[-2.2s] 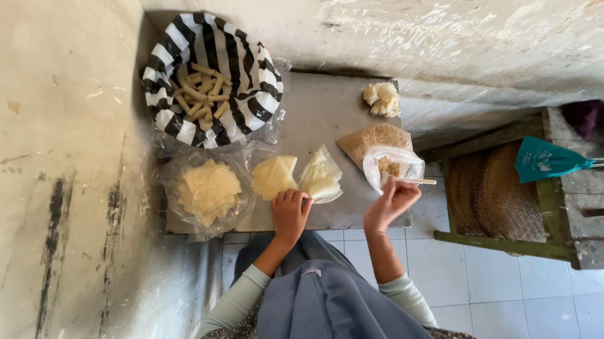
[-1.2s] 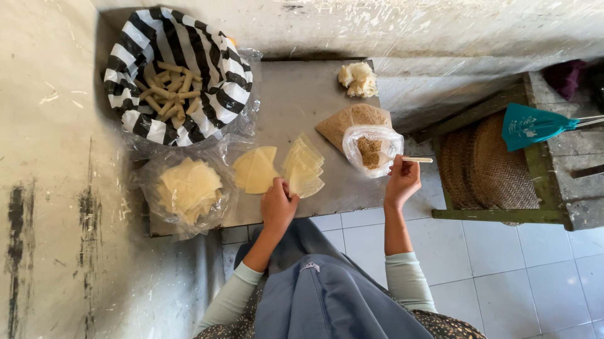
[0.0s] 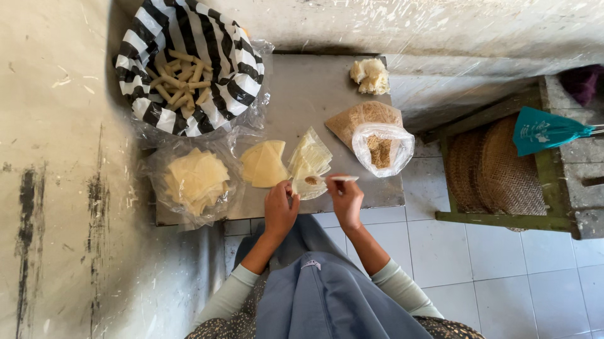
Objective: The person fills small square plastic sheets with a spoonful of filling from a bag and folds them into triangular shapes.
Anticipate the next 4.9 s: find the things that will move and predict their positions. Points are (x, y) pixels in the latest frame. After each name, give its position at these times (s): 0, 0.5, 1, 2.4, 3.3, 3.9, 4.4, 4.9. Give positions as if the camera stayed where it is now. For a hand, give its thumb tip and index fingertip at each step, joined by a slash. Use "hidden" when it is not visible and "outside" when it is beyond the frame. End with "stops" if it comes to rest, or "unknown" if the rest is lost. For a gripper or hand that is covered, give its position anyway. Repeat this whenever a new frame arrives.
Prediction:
white plastic spoon: (332, 179) (407, 159) (399, 156) stops
thin pale triangular wrapper: (308, 183) (311, 182) (311, 181) (304, 180) (306, 192) (308, 179) (182, 56) hidden
left hand: (298, 196)/(290, 184) (302, 197)/(294, 182) (302, 199)/(302, 193) (300, 189)/(298, 187) (302, 195)/(293, 185) (282, 186)/(273, 177) (301, 176)/(290, 167) (300, 175)/(292, 172)
right hand: (330, 180)/(331, 177) (402, 156)/(403, 159) (327, 188)/(336, 184) (309, 187)/(311, 183) (319, 204)/(310, 194) (312, 183)/(308, 163) (319, 125)/(324, 115) (405, 152)/(404, 147)

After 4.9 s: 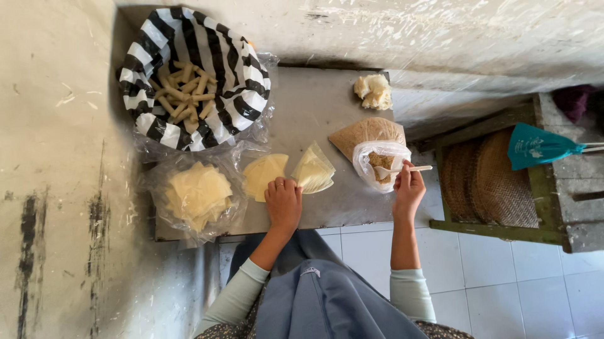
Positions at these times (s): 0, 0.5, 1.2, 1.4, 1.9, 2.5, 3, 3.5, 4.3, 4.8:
white plastic spoon: (404, 170) (409, 176) (398, 173) (399, 173) (407, 176) (414, 182) (328, 195) (364, 197) (390, 187) (380, 164)
thin pale triangular wrapper: (313, 171) (309, 182) (305, 198) (305, 197) (306, 197) (304, 200) (302, 201) (304, 200) stops
left hand: (301, 189)/(293, 186) (298, 194)/(289, 183) (293, 209)/(286, 197) (292, 209)/(286, 197) (294, 209)/(287, 196) (292, 211)/(287, 200) (291, 211)/(285, 199) (295, 211)/(287, 197) (298, 219)/(299, 210) (299, 218)/(299, 210)
right hand: (406, 168)/(405, 163) (421, 172)/(414, 175) (393, 170)/(391, 168) (392, 169)/(391, 167) (401, 170)/(394, 173) (412, 175)/(402, 177) (322, 196)/(319, 194) (357, 194)/(358, 197) (380, 175)/(381, 175) (382, 169)/(390, 172)

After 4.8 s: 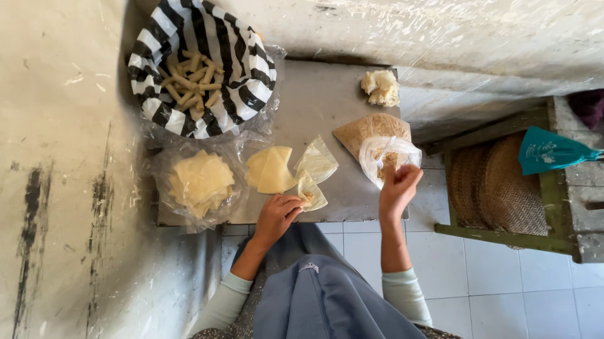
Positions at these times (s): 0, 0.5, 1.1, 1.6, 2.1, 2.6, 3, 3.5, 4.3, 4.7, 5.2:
white plastic spoon: (385, 158) (383, 151) (383, 151) (383, 151) (383, 151) (383, 151) (383, 151) (383, 151) (383, 151) (383, 151) (404, 157)
thin pale triangular wrapper: (311, 193) (306, 191) (306, 192) (304, 186) (302, 188) (303, 186) (304, 198) (298, 186) (233, 69) stops
left hand: (300, 210)/(301, 203) (299, 210)/(300, 203) (298, 208)/(297, 203) (297, 195)/(294, 191) (299, 194)/(295, 193) (298, 193)/(295, 190) (300, 203)/(296, 202) (293, 178)/(289, 168) (282, 185)/(277, 177) (293, 181)/(285, 172) (299, 174)/(293, 172)
right hand: (387, 163)/(395, 167) (314, 201)/(323, 194) (305, 215)/(310, 189) (304, 196)/(311, 185) (308, 195)/(311, 192) (310, 194)/(310, 190) (312, 203)/(312, 199) (312, 195)/(303, 170) (308, 139)/(310, 119) (405, 155)/(407, 153) (394, 159)/(396, 161)

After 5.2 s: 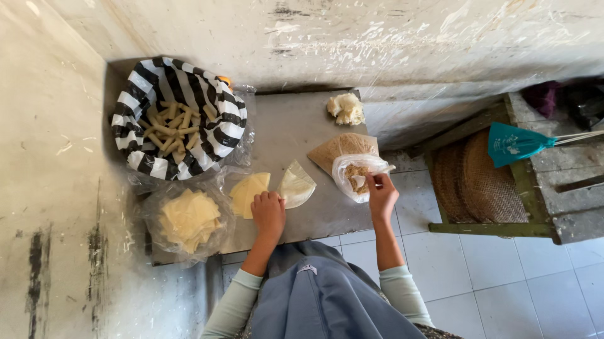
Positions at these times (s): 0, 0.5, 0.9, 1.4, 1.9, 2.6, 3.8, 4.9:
white plastic spoon: (376, 172) (393, 179) (405, 188) (322, 194) (308, 208) (310, 215) (372, 170) (372, 170)
thin pale triangular wrapper: (297, 186) (305, 184) (312, 194) (303, 205) (299, 204) (300, 204) (305, 203) (299, 201)
left hand: (284, 201)/(278, 199) (294, 193)/(290, 182) (295, 200)/(293, 186) (290, 214)/(284, 199) (290, 213)/(282, 199) (291, 214)/(282, 199) (298, 220)/(298, 212) (296, 219)/(297, 212)
right hand: (368, 175)/(371, 176) (385, 176)/(385, 182) (401, 183)/(397, 188) (318, 196)/(321, 196) (306, 209)/(309, 205) (307, 216)/(309, 212) (317, 211)/(322, 206) (311, 209)/(310, 201)

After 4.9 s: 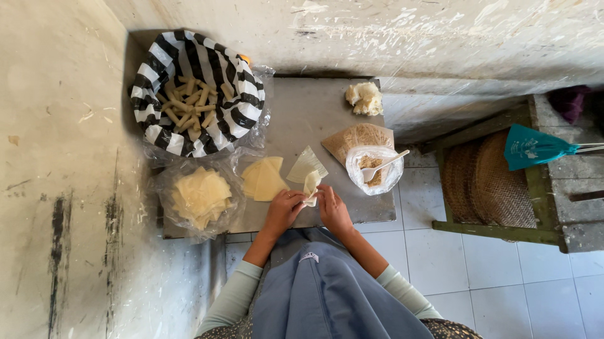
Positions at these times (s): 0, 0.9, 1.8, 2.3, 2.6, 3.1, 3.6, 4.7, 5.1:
thin pale triangular wrapper: (311, 187) (311, 182) (314, 182) (315, 186) (315, 191) (316, 206) (317, 204) (315, 196) (314, 193)
left hand: (304, 205)/(305, 199) (305, 190)/(303, 187) (309, 189)/(301, 185) (311, 193)/(308, 189) (311, 196)/(307, 194) (313, 209)/(308, 206) (316, 210)/(308, 194) (315, 197)/(310, 196) (313, 196)/(313, 192)
right hand: (320, 196)/(319, 188) (311, 191)/(318, 187) (319, 194)/(319, 189) (318, 195)/(318, 192) (319, 199)/(322, 196) (320, 211)/(322, 208) (319, 211)/(322, 205) (322, 206)/(320, 196) (325, 201)/(317, 199)

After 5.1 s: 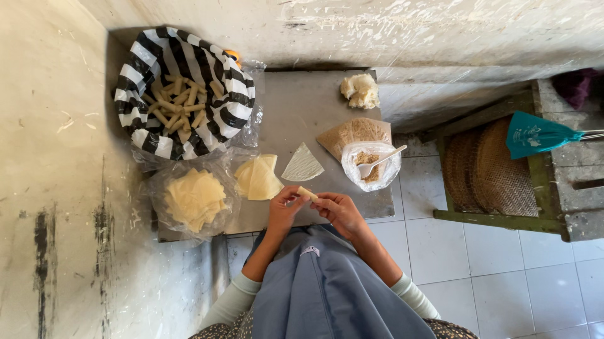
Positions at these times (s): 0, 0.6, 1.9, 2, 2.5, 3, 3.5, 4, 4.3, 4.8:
white plastic spoon: (381, 160) (376, 160) (402, 174) (406, 175) (336, 164) (311, 170) (398, 168) (383, 164) stops
thin pale triangular wrapper: (308, 194) (169, 125) hidden hidden hidden hidden hidden hidden hidden hidden
left hand: (307, 197)/(307, 193) (176, 122)/(162, 128) (293, 176)/(282, 169) (293, 175)/(285, 171) (293, 178)/(286, 167) (293, 179)/(285, 164) (297, 186)/(295, 173) stops
right hand: (319, 201)/(311, 199) (377, 158)/(378, 156) (392, 170)/(388, 173) (394, 172)/(389, 175) (326, 168)/(324, 168) (312, 175)/(306, 166) (388, 169)/(388, 169) (372, 176)/(386, 178) (313, 175)/(322, 165) (305, 177)/(309, 165)

